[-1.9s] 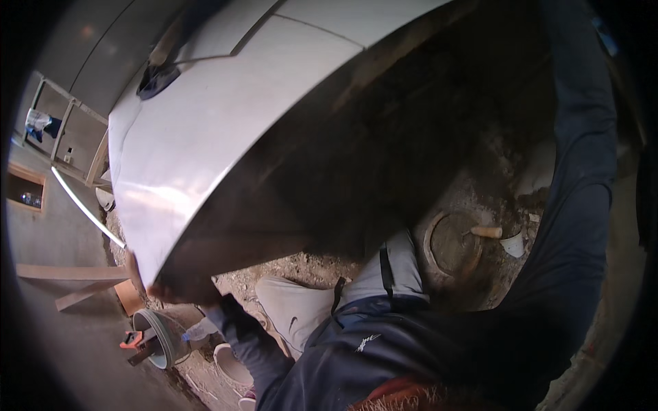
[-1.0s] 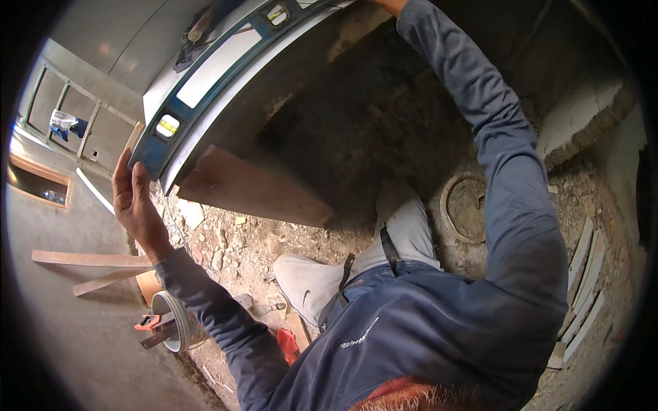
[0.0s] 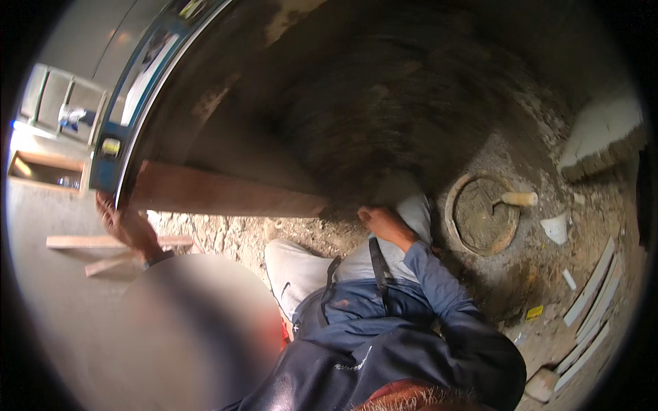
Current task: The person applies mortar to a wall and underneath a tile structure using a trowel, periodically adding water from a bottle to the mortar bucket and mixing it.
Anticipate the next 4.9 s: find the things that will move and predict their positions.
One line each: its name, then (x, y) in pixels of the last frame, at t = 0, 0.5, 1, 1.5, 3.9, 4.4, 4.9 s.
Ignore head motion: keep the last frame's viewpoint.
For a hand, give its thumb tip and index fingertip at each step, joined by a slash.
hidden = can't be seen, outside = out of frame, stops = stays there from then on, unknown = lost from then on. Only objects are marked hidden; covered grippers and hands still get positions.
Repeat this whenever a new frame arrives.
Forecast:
blue spirit level: (164, 51) (127, 133) (145, 128) (167, 57) hidden hidden hidden
left hand: (105, 195)/(103, 180) (99, 203)/(99, 184) (98, 181)/(96, 163) (98, 195)/(95, 179) unknown
right hand: (363, 215)/(361, 213) (371, 204)/(367, 204) (379, 193)/(374, 194) (374, 198)/(369, 196) (415, 188)/(410, 184) (426, 245)/(428, 235) (427, 247)/(426, 236)

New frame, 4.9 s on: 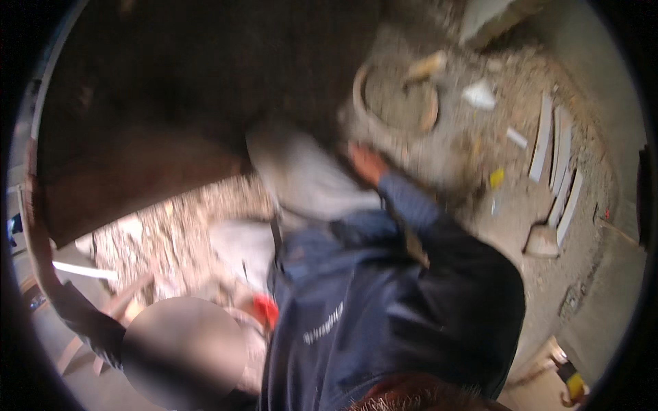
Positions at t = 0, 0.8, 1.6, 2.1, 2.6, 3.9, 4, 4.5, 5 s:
left hand: (30, 184)/(28, 154) (53, 171)/(47, 146) (304, 287)/(301, 286) (266, 293)/(261, 292) (283, 299)/(278, 296) (53, 228)/(34, 204) (53, 229)/(34, 205) (52, 217)/(36, 203) (46, 206)/(33, 194)
right hand: (355, 161)/(349, 152) (413, 200)/(417, 192) (287, 163)/(288, 158) unknown

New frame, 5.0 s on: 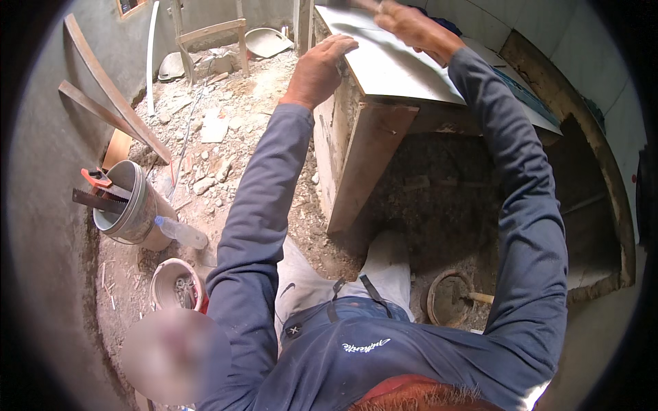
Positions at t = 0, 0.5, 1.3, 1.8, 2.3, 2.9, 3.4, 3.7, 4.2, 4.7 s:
blue spirit level: (514, 87) (514, 87) (514, 87) (511, 90) (511, 101) (481, 81) (465, 66) (456, 56) (518, 101) (518, 101)
rubber mallet with wooden handle: (365, 5) (425, 27) (524, 94) (405, 268) (407, 262) (407, 262) (409, 263) (413, 261) (543, 151) (491, 82)
left hand: (329, 60)/(349, 46) (331, 59)/(349, 44) (321, 49)/(345, 44) (459, 71)/(448, 46) (441, 52)/(431, 42) (374, 36)/(378, 25) (375, 31)/(372, 19) (383, 25)/(387, 15) (477, 103)/(465, 90) (487, 105)/(461, 88)
right hand: (376, 18)/(381, 21) outside (514, 109)/(502, 111) (396, 283)/(398, 287) (399, 274)/(400, 279) (399, 272)/(398, 276) (401, 271)/(402, 277) (404, 271)/(403, 276) (545, 167)/(539, 162) (532, 113)/(531, 93)

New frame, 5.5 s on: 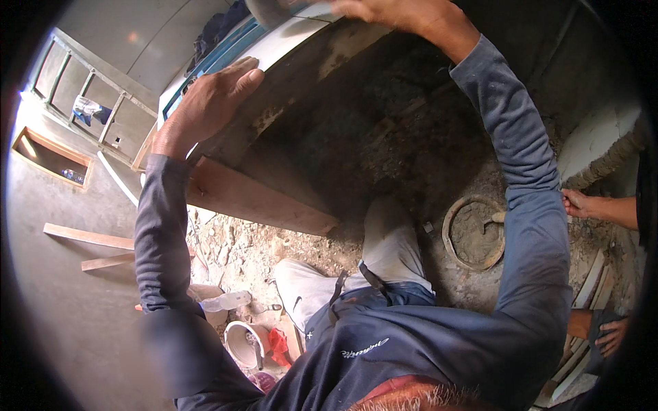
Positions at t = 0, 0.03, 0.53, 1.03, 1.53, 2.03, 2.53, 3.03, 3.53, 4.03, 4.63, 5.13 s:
blue spirit level: (228, 51) (228, 51) (228, 51) (228, 51) (228, 51) (228, 51) (228, 51) (271, 14) (301, 14) (304, 15) (313, 1) outside
rubber mallet with wooden handle: (288, 6) (291, 6) (376, 31) (412, 40) (410, 63) (416, 53) (388, 56) (406, 185) (409, 197) (402, 208) (406, 205) (404, 218)
left hand: (259, 74)/(252, 65) (259, 74)/(252, 63) (256, 88)/(257, 73) (257, 86)/(259, 70) (258, 79)/(254, 62) (254, 83)/(248, 65) (257, 81)/(252, 63) (234, 49)/(221, 38) (251, 48)/(233, 49) (256, 44)/(234, 42) (268, 25)/(238, 45) outside
right hand: (336, 4)/outside (335, 2)/outside (377, 60)/(389, 46) (397, 72)/(409, 66) (420, 87)/(395, 100) (420, 75)/(396, 90) (392, 81)/(382, 97) (407, 197)/(404, 208) (408, 208)/(411, 215) (403, 221)/(407, 225) (405, 220)/(409, 223) (406, 236)/(408, 228)

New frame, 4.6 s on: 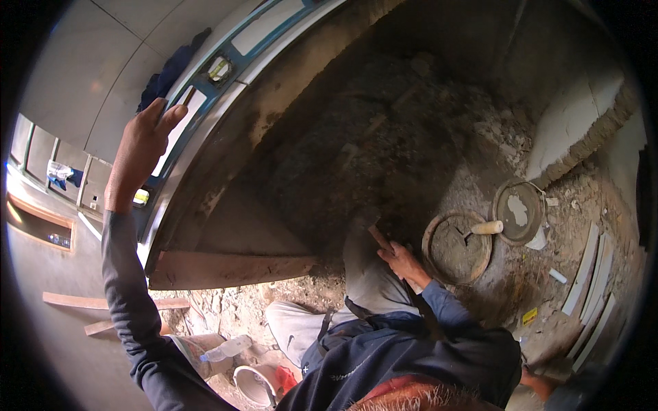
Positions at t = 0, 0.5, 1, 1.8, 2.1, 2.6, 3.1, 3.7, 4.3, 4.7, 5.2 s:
blue spirit level: (218, 70) (232, 23) (240, 40) (240, 40) (240, 40) (240, 40) hidden hidden hidden hidden hidden
rubber mallet with wooden handle: (378, 236) (379, 250) (403, 258) (434, 279) hidden hidden hidden (439, 301) (439, 301) hidden hidden
trowel with wooden handle: (482, 229) (482, 229) (482, 229) (482, 229) (482, 229) (482, 229) (457, 215) (479, 238) (475, 246) (469, 263) (467, 253)
left hand: (185, 102)/(166, 126) (215, 31)/(204, 25) unknown
right hand: (380, 253)/(386, 253) (384, 268)/(384, 259) (400, 274)/(407, 276) (434, 292)/(432, 283) (450, 292)/(448, 287) (392, 283)/(406, 270) (449, 222)/(449, 205) (488, 242)/(487, 225) (478, 266)/(487, 262) (467, 268)/(465, 260) (460, 254)/(472, 247)

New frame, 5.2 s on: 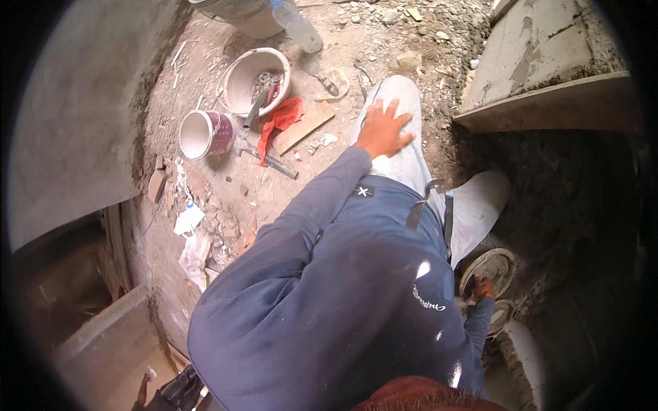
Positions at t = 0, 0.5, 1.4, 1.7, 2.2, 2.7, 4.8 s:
small metal hand tool: (363, 78) (363, 78) (338, 83) (307, 78) (225, 106) (263, 99) hidden
left hand: (407, 133)/(405, 114) (363, 109)/(368, 100) (332, 96)/(330, 88) (303, 101)/(299, 89) (230, 102)/(223, 92) (380, 170)/(398, 149) unknown
right hand: (477, 276)/(478, 283) (475, 262)/(477, 262) (460, 182)/(459, 181) (459, 188)/(457, 187) (448, 189)/(447, 188) (459, 227)/(459, 226) (484, 268)/(484, 274)

